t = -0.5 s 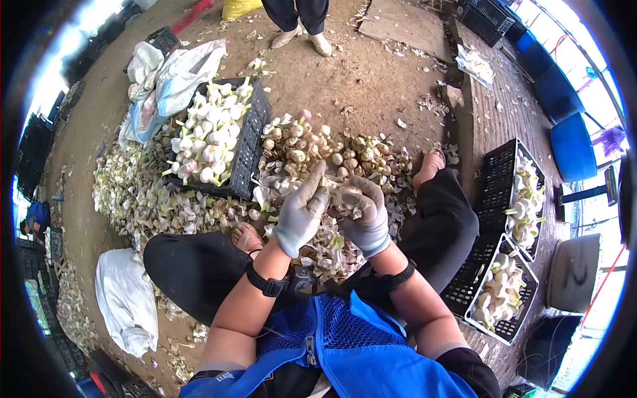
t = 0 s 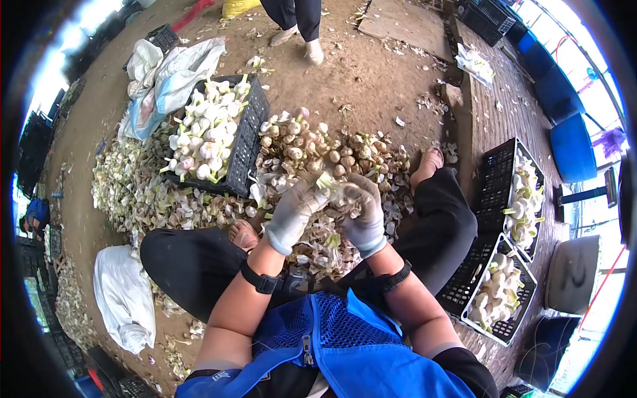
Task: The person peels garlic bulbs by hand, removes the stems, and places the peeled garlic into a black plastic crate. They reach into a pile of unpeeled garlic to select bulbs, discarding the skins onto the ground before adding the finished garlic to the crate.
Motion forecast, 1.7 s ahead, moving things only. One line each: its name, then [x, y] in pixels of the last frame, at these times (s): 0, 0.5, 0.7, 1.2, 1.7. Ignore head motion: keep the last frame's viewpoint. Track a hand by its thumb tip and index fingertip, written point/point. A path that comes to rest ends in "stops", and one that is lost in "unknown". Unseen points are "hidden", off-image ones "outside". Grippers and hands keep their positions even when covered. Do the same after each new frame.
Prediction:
garlic bulb: [335, 192] [334, 196] [336, 210] [347, 230] [343, 208]
left hand: [322, 192]/[326, 176] [321, 196]/[323, 187] [320, 206]/[326, 204] [313, 199]/[316, 196] [333, 214]/[338, 197]
right hand: [334, 209]/[349, 188] [345, 201]/[346, 178] [353, 194]/[345, 181] [365, 208]/[325, 194] [352, 200]/[341, 189]

